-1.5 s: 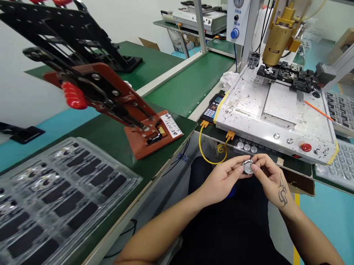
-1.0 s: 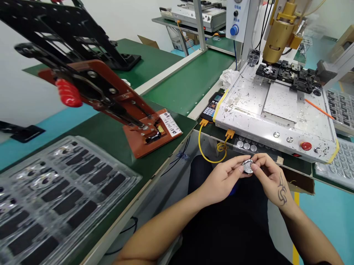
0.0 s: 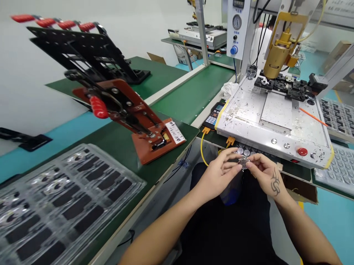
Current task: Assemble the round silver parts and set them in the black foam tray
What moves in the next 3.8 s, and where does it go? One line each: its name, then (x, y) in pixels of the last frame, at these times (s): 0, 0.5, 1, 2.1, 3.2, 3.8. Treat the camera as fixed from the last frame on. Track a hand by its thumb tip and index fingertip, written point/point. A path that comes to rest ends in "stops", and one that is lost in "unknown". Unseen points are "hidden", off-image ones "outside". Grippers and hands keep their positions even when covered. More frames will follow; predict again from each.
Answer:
round silver housing: (244, 163) (237, 166) (234, 167) (175, 135) (155, 141) (151, 143)
round silver housing: hidden hidden hidden (132, 149) outside hidden
small silver disc: (244, 163) (237, 166) (234, 166) (180, 134) (158, 140) hidden
left hand: (242, 168)/(241, 152) (241, 170)/(238, 167) (236, 167)/(234, 170) outside (26, 188)/(37, 172) outside
right hand: (246, 163)/(246, 164) (239, 166)/(241, 167) (236, 169)/(236, 161) (176, 140)/(180, 131) (160, 145)/(151, 138) (156, 143)/(154, 139)

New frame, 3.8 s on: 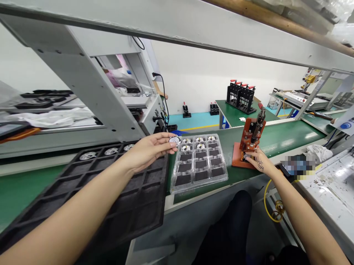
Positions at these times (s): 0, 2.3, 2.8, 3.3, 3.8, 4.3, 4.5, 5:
round silver housing: (174, 141) hidden (122, 160) (122, 160) hidden hidden hidden hidden
round silver housing: (200, 146) (200, 146) (200, 146) (226, 147) (317, 199) outside outside outside
red-handled toggle press lever: (261, 106) (260, 131) stops
right hand: (246, 157)/(245, 154) (259, 138)/(255, 136) (264, 148)/(262, 136) (283, 188)/(278, 181) (308, 204)/(307, 188) outside outside outside

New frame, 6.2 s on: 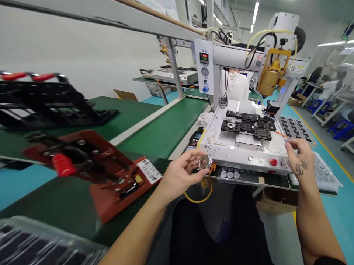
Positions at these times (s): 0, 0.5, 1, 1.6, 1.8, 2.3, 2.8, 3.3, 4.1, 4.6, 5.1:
round silver housing: (204, 162) (233, 185) (233, 187) (234, 184) (237, 184) (229, 191) (229, 193) (229, 196) (231, 197) (227, 191) (223, 190)
small silver disc: hidden hidden hidden (254, 184) (256, 183) (241, 188) (240, 192) (229, 197) (230, 198) (225, 192) (220, 191)
left hand: (210, 169)/(206, 156) (233, 193)/(234, 182) (235, 197)/(237, 186) (237, 192)/(237, 182) (238, 191)/(239, 180) (229, 193)/(230, 182) (225, 192)/(230, 183) (226, 195)/(231, 184) (229, 199)/(233, 186) (223, 197)/(223, 176) (221, 195)/(221, 192)
right hand: (283, 142)/(282, 142) (254, 180)/(250, 179) (238, 182)/(235, 179) (254, 186)/(253, 187) (256, 182)/(255, 180) (243, 184)/(244, 188) (242, 189)/(245, 195) (233, 192)/(236, 199) (232, 194)/(236, 200) (228, 193)/(226, 193) (221, 193)/(221, 189)

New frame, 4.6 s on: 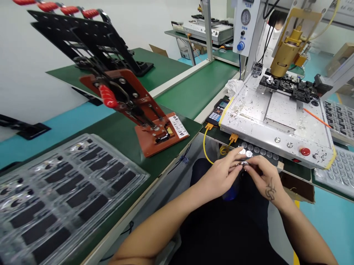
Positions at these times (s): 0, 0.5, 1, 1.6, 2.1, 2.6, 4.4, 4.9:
round silver housing: (244, 163) (240, 162) (230, 162) (220, 138) (192, 131) (178, 125) (164, 138) (164, 138)
small silver disc: (244, 163) (240, 162) (230, 162) (220, 138) (192, 131) (178, 125) hidden hidden
left hand: (242, 168)/(245, 148) (241, 165)/(241, 162) (231, 163)/(231, 162) (116, 61)/(98, 96) (111, 112)/(115, 118) (164, 137)/(162, 133) outside outside
right hand: (247, 166)/(244, 165) (241, 163)/(241, 160) (234, 169)/(225, 156) (220, 147)/(217, 133) (190, 136)/(190, 128) (173, 132)/(176, 126) unknown

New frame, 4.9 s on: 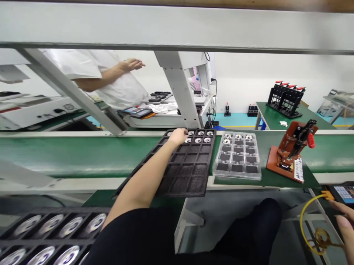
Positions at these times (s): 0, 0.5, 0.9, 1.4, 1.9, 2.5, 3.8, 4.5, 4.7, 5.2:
round silver housing: (227, 141) (227, 138) (323, 188) outside hidden outside outside stops
left hand: (195, 136)/(193, 133) (232, 141)/(228, 140) (316, 181)/(318, 186) outside outside outside outside outside outside outside

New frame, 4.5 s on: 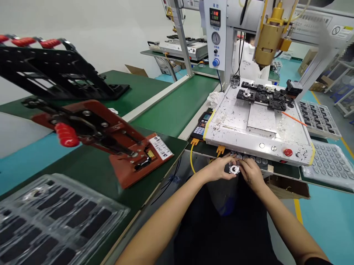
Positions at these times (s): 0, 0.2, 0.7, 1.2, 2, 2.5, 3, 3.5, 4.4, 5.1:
round silver housing: (234, 170) (233, 169) (237, 171) (228, 176) (226, 182) (226, 184) (227, 182) (220, 180) (197, 186) (166, 160)
small silver disc: hidden hidden (257, 171) (244, 174) (232, 183) (230, 184) (230, 181) (224, 177) (206, 178) (178, 153)
red-handled toggle press lever: (66, 135) (66, 135) (66, 135) (66, 135) (66, 135) (66, 135) (66, 135) (66, 135) (66, 135) outside
left hand: (234, 178)/(236, 168) (234, 177)/(236, 168) (239, 178)/(238, 166) (229, 179)/(230, 166) (227, 182)/(232, 170) (228, 184)/(234, 172) (228, 188)/(231, 172) (224, 182)/(223, 178) (196, 179)/(195, 174) unknown
right hand: (241, 166)/(236, 164) (240, 174)/(235, 174) (258, 170)/(256, 167) (246, 172)/(247, 175) (236, 179)/(239, 184) (234, 180)/(238, 185) (233, 182)/(234, 179) (225, 176)/(228, 177) (212, 184)/(202, 170) (178, 163)/(175, 150)

